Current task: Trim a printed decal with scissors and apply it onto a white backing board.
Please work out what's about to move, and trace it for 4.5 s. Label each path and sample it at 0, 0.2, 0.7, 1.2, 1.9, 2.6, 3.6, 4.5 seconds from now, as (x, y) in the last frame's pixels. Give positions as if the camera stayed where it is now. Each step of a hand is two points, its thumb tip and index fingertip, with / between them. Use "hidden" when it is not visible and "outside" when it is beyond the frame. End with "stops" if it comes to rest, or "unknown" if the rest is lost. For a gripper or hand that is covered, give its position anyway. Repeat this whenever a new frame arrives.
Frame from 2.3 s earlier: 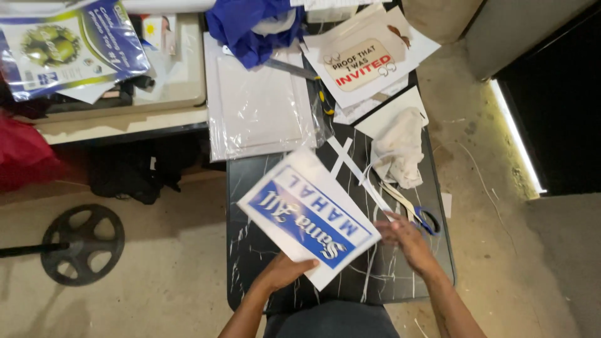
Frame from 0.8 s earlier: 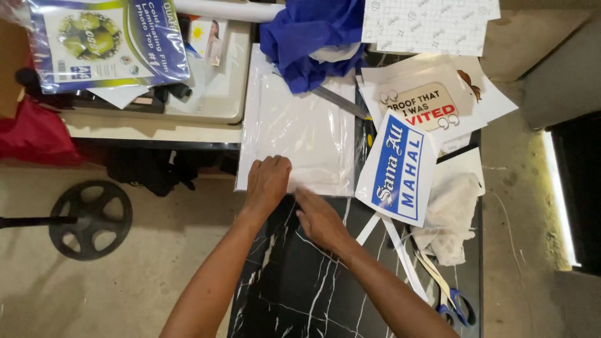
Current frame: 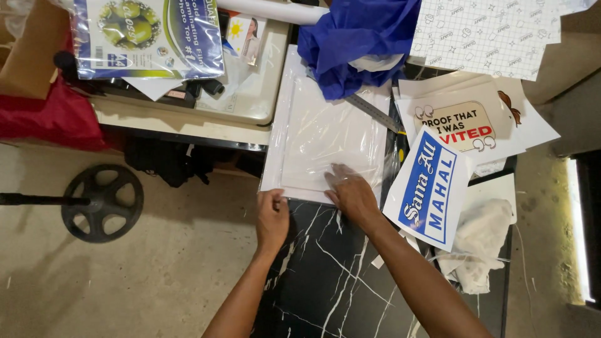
white backing board: (331, 136) (331, 136) (327, 134) (327, 137) (318, 156) (309, 232) (341, 320) (342, 304)
off-white wiping cloth: (477, 244) (477, 244) (477, 244) (477, 244) (477, 244) (477, 244) (477, 244) (472, 229)
left hand: (283, 201)/(279, 191) (313, 216)/(304, 194) (298, 192)/(270, 174) (290, 192)/(277, 177) (270, 203)/(278, 199) (285, 204)/(293, 196) (227, 271)/(260, 245) (257, 305)/(279, 297)
right hand: (326, 192)/(328, 173) (335, 201)/(349, 192) (347, 201)/(361, 185) (356, 198)/(366, 188) (360, 202)/(360, 185) (366, 282)/(361, 261) outside (449, 248)/(468, 237)

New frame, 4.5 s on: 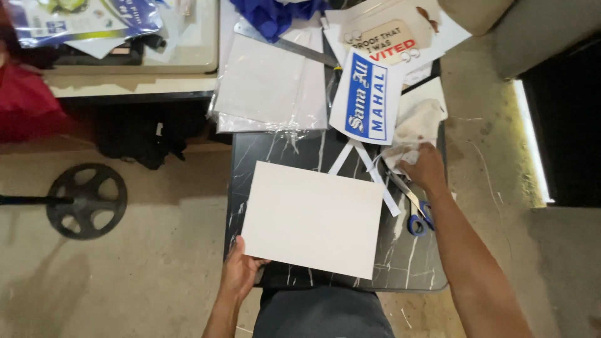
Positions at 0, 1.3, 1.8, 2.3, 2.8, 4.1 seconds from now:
white backing board: (313, 219) (297, 202) (305, 228) (310, 235) (311, 212) (287, 185)
off-white wiping cloth: (413, 136) (519, 135) (388, 230) (342, 236) (329, 224) (313, 195)
left hand: (237, 235)/(259, 231) (213, 211)/(232, 209) (257, 195)/(260, 186) (268, 194)/(265, 178) (264, 208)/(263, 201) (274, 260)/(269, 241)
right hand: (401, 161)/(414, 147) (555, 110)/(554, 102) (401, 219)/(391, 215) (351, 237)/(353, 227) (324, 240)/(325, 209) (302, 218)/(291, 186)

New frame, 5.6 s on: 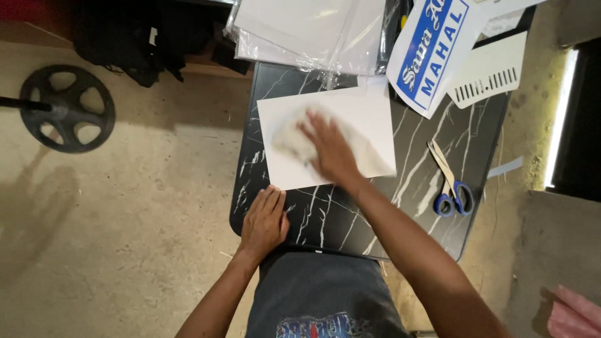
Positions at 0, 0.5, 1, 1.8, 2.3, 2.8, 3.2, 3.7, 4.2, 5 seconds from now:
off-white wiping cloth: (319, 146) (311, 164) (335, 158) (381, 169) (393, 156) (328, 134) (333, 163) (309, 201) (396, 163) (350, 190)
left hand: (283, 213)/(282, 191) (284, 214)/(283, 192) (281, 209)/(281, 193) (290, 163)/(289, 139) (286, 171)/(288, 142) (286, 175)/(287, 146) (264, 162)/(285, 149) (285, 160)/(286, 138) stops
right hand: (304, 161)/(298, 123) (300, 170)/(283, 146) (318, 174)/(323, 137) (355, 191)/(370, 155) (303, 162)/(307, 121) (294, 158)/(296, 118) (315, 185)/(309, 145) (291, 221)/(276, 188) (377, 169)/(387, 132) (324, 208)/(317, 170)

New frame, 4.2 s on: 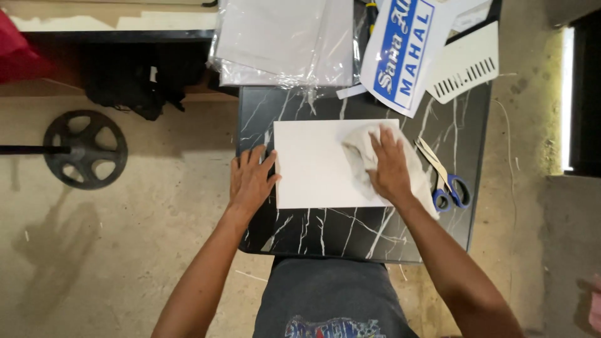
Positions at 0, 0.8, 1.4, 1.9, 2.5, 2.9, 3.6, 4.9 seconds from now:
blue and white "Sana All Mahal" decal: (402, 49) (402, 49) (402, 49) (402, 49) (418, 41) (411, 127) (492, 233) (440, 202)
white backing board: (337, 163) (337, 163) (337, 163) (337, 163) (337, 163) (337, 163) (334, 168) (339, 192)
off-white wiping cloth: (385, 165) (343, 198) (295, 180) (280, 13) (288, 21) stops
left hand: (279, 177)/(274, 153) (275, 178)/(272, 152) (298, 176)/(293, 157) (271, 13)/(264, 1) (264, 190)/(260, 178) (376, 231)/(373, 190) (329, 159)/(324, 116) (311, 203)/(306, 181)
right hand: (367, 174)/(371, 137) (320, 219)/(309, 183) (301, 176)/(296, 156) (370, 168)/(374, 155) (410, 83)/(414, 80) (445, 126)/(448, 128) (583, 254)/(572, 237) (481, 216)/(479, 204)

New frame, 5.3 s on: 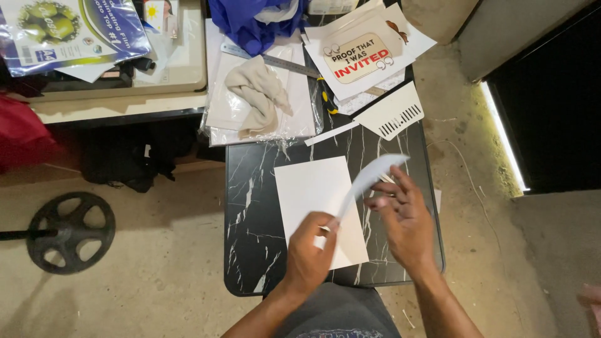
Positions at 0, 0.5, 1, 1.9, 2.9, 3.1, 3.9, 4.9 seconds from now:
blue and white "Sana All Mahal" decal: (362, 186) (328, 189) (323, 187) (311, 188) (308, 188) (309, 188) (320, 185) (314, 189)
left hand: (345, 233)/(343, 229) (311, 214)/(313, 209) (310, 217)/(315, 214) (315, 223)/(316, 225) (314, 222)/(316, 224) (305, 217)/(303, 206) (302, 214)/(309, 214) (313, 219)/(317, 218)
right hand: (381, 200)/(390, 172) (322, 228)/(321, 209) (320, 223)/(319, 212) (321, 225)/(319, 219) (322, 226)/(316, 219) (313, 231)/(305, 216) (316, 223)/(316, 212) (318, 223)/(319, 218)

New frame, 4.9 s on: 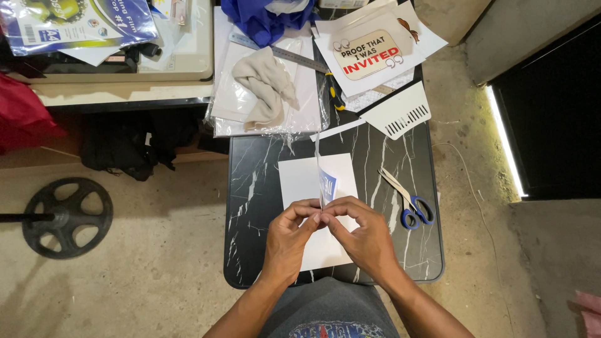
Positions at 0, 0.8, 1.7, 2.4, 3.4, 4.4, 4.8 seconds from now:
blue and white "Sana All Mahal" decal: (324, 186) (325, 186) (326, 187) (332, 186) (289, 198) (288, 202) (286, 202)
left hand: (319, 216)/(323, 215) (319, 216)/(325, 215) (318, 215)/(326, 216) (321, 217)/(324, 216) (336, 216)/(330, 215) (327, 218)/(324, 219) (323, 212)/(318, 212)
right hand: (324, 220)/(325, 215) (327, 217)/(325, 213) (327, 218)/(325, 213) (328, 220)/(327, 213) (342, 220)/(339, 220) (334, 211)/(334, 204) (336, 212)/(336, 202)

